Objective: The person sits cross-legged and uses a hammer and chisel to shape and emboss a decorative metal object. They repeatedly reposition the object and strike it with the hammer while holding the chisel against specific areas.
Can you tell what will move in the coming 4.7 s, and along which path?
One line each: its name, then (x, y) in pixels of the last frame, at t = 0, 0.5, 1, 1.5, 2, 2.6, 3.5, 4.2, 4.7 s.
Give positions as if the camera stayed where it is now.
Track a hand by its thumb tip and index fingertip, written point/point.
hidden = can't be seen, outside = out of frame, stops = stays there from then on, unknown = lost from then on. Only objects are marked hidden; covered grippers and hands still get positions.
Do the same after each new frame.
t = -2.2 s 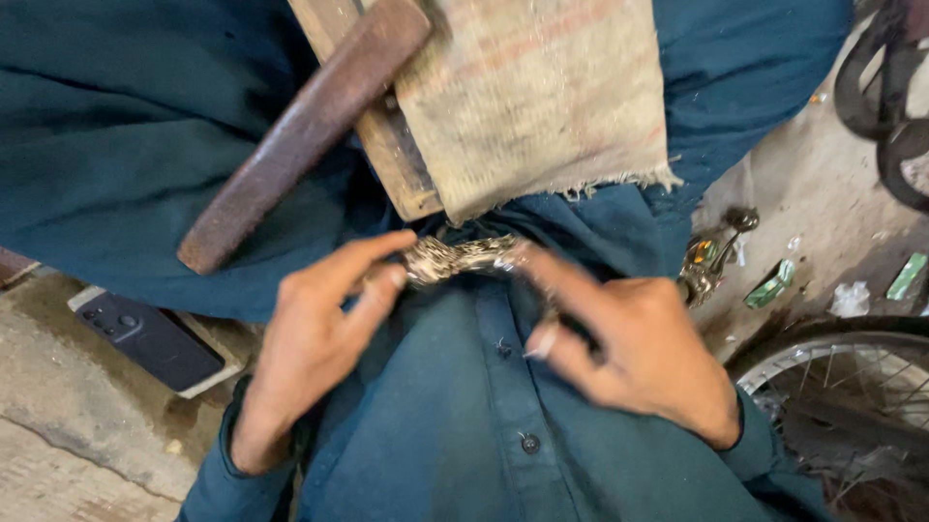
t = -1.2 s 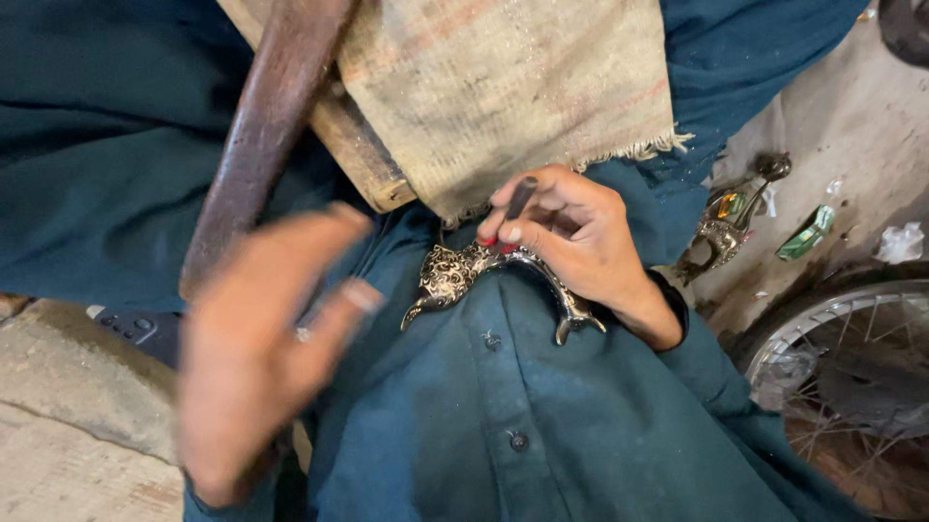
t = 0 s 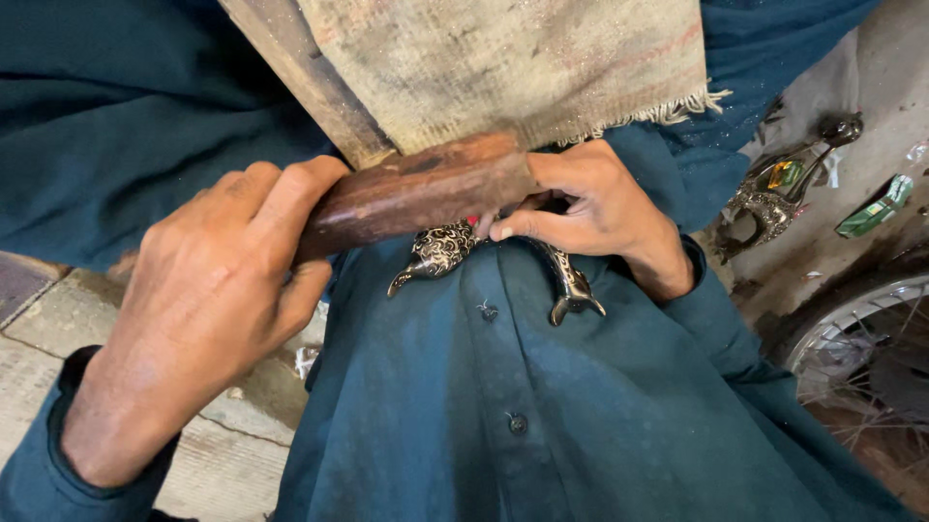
dark wooden mallet stick: (341, 215) (352, 200) (270, 184) (310, 173) (314, 165) (301, 162) (304, 165) (323, 164) (347, 174)
small steel chisel: (486, 222) (485, 222) (483, 222) (481, 206) (494, 196) (490, 199) (487, 209) (514, 182) (501, 201)
left hand: (317, 263)/(331, 172) (321, 231)/(368, 135) (284, 180)/(362, 118) (284, 211)/(326, 104) (310, 218)/(334, 85) (306, 188)/(352, 98) (310, 196)/(343, 90) (322, 212)/(327, 100) (324, 224)/(352, 116)
right hand: (499, 237)/(498, 209) (500, 238)/(491, 208) (497, 235)/(492, 210) (495, 213)/(485, 192) (489, 213)/(483, 190) (487, 214)/(482, 192) (490, 216)/(478, 192) (506, 203)/(502, 186) (507, 215)/(508, 195)

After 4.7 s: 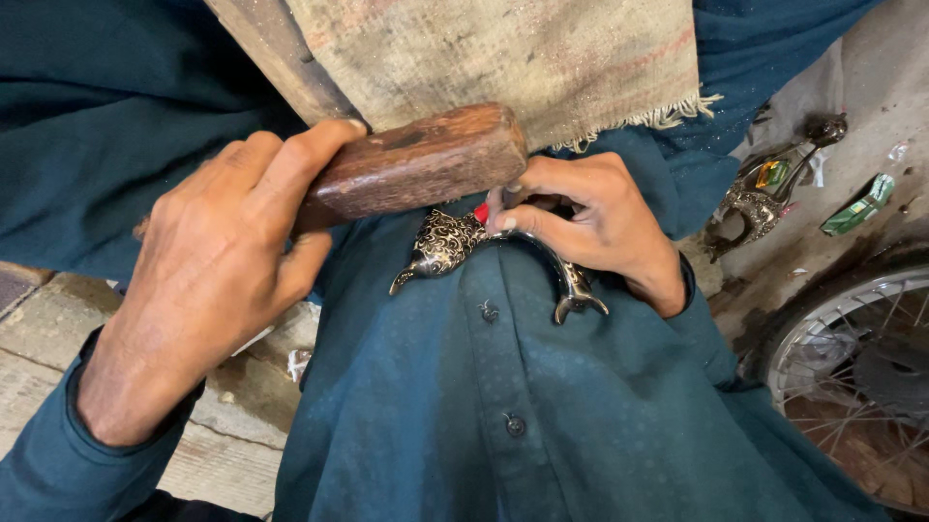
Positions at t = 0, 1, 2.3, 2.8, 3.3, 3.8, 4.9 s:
dark wooden mallet stick: (341, 181) (277, 165) (300, 153) (330, 138) (330, 148) (301, 121) (218, 82)
small steel chisel: (495, 207) (498, 198) (495, 199) (504, 187) (505, 190) (520, 174) hidden
left hand: (318, 232)/(347, 126) (286, 160)/(368, 95) (316, 197)/(346, 91) (316, 194)/(341, 102) (319, 186)/(347, 99) (295, 184)/(291, 75) (476, 271)/(511, 198)
right hand: (501, 221)/(502, 201) (501, 214)/(501, 204) (500, 203)/(493, 187) (499, 204)/(490, 183) (497, 209)/(489, 185) (513, 192)/(504, 176) unknown

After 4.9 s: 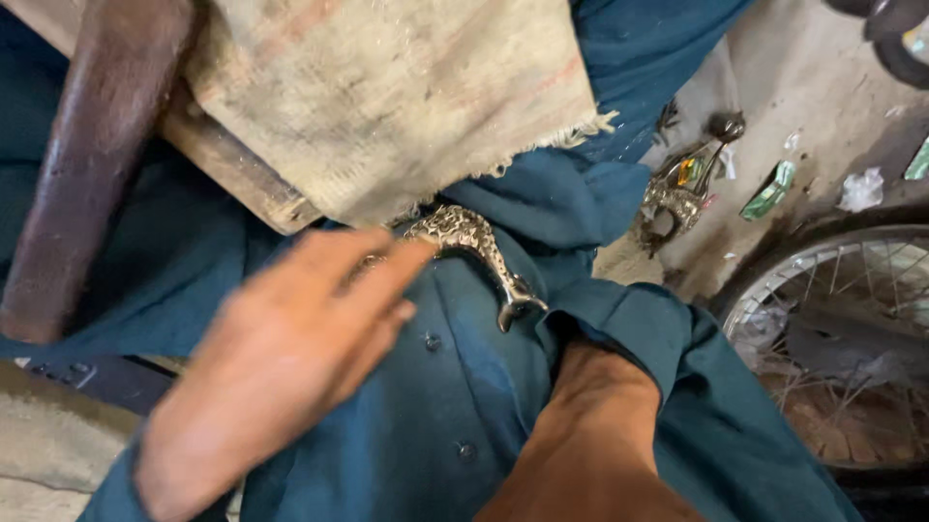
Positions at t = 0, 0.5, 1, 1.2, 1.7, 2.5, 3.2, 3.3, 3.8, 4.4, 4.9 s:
small steel chisel: hidden hidden hidden (494, 267) (492, 71) outside hidden outside hidden hidden hidden
engraved metal deer figurine: (447, 232) (466, 252) (129, 311) outside outside outside outside outside outside outside outside
left hand: (395, 308)/(419, 233) (442, 282)/(457, 215) (103, 363)/(144, 275) outside outside unknown

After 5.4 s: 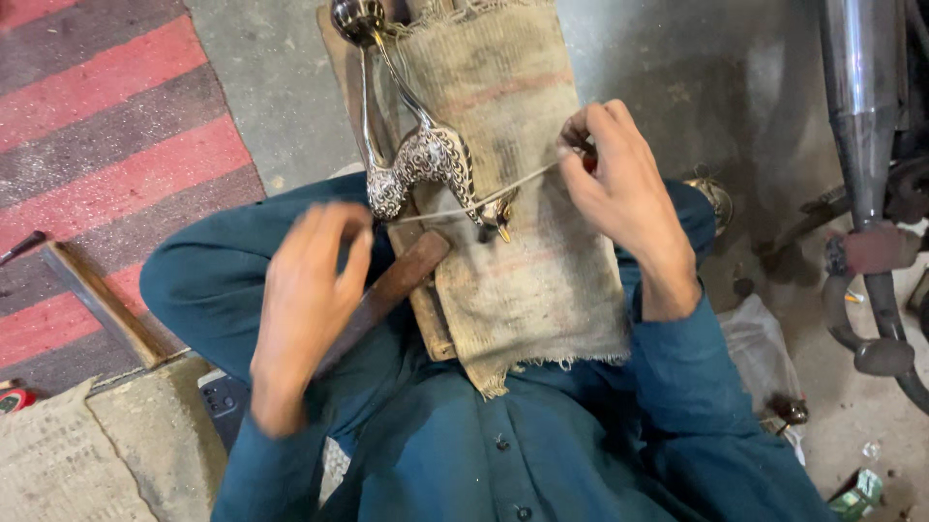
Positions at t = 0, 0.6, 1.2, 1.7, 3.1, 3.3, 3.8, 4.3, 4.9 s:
dark wooden mallet stick: (370, 312) (268, 233) (290, 88) (294, 13) outside outside outside outside outside
small steel chisel: (586, 149) (476, 50) (456, 54) (453, 59) (451, 57) (450, 57) (451, 60) (444, 56) (437, 55)
left hand: (369, 244)/(363, 217) (335, 283)/(310, 244) (295, 138)/(280, 78) (281, 52)/outside (278, 31)/outside (277, 31)/outside (279, 27)/outside (273, 13)/outside (285, 22)/outside
right hand: (558, 149)/(560, 138) (468, 53)/(463, 21) (453, 57)/(444, 35) (448, 65)/(444, 43) (448, 63)/(439, 46) (449, 65)/(439, 48) (448, 61)/(438, 46) (442, 55)/(429, 43) (437, 51)/(420, 42)

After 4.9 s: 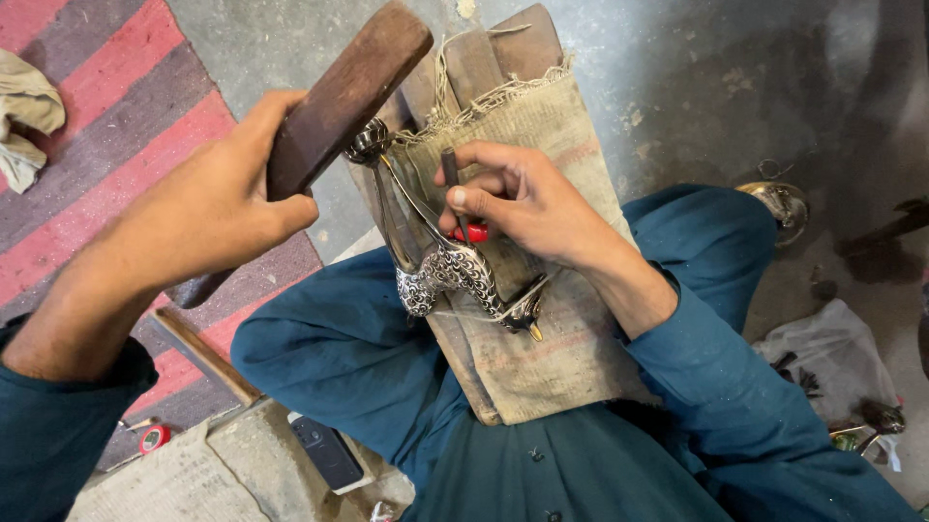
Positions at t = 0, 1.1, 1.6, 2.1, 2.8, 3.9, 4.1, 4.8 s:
dark wooden mallet stick: (302, 148) (310, 230) (317, 226) (321, 193) (302, 184) (303, 176) (301, 172) (314, 172)
small steel chisel: (456, 194) (481, 216) (479, 219) (481, 212) (481, 211) (480, 213) (478, 211) (468, 199)
left hand: (308, 207)/(308, 107) (318, 284)/(305, 184) (318, 284)/(303, 178) (317, 245)/(333, 141) (307, 233)/(334, 132) (302, 220)/(331, 119) (299, 214)/(328, 116) (310, 227)/(325, 124)
right hand: (455, 194)/(437, 180) (479, 228)/(466, 199) (479, 228)/(467, 201) (480, 226)/(476, 185) (481, 226)/(474, 191) (482, 223)/(466, 200) (481, 222)/(463, 199) (469, 204)/(452, 186)

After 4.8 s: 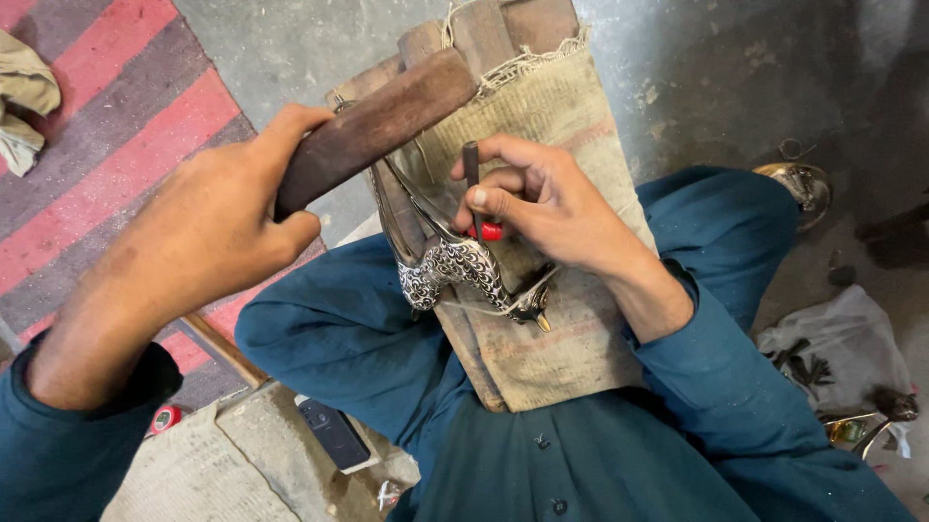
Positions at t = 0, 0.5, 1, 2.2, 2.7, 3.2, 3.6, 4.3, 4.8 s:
dark wooden mallet stick: (312, 162) (305, 160) (277, 182) (312, 188) (281, 198) (302, 188) (286, 193) (297, 175) (296, 189)
small steel chisel: (473, 188) (474, 192) (477, 208) (479, 207) (477, 212) (476, 214) (475, 218) (471, 222) (463, 218)
left hand: (310, 221)/(322, 111) (293, 215)/(328, 106) (287, 236)/(277, 133) (299, 244)/(316, 131) (291, 242)/(305, 141) (283, 234)/(309, 140) (286, 231)/(304, 135) (287, 232)/(315, 144) (295, 243)/(293, 151)
right hand: (474, 195)/(457, 175) (474, 203)/(461, 182) (479, 212)/(462, 186) (477, 218)/(470, 188) (475, 222)/(467, 186) (474, 225)/(463, 194) (475, 226)/(462, 195) (472, 231)/(457, 206) (463, 224)/(448, 201)

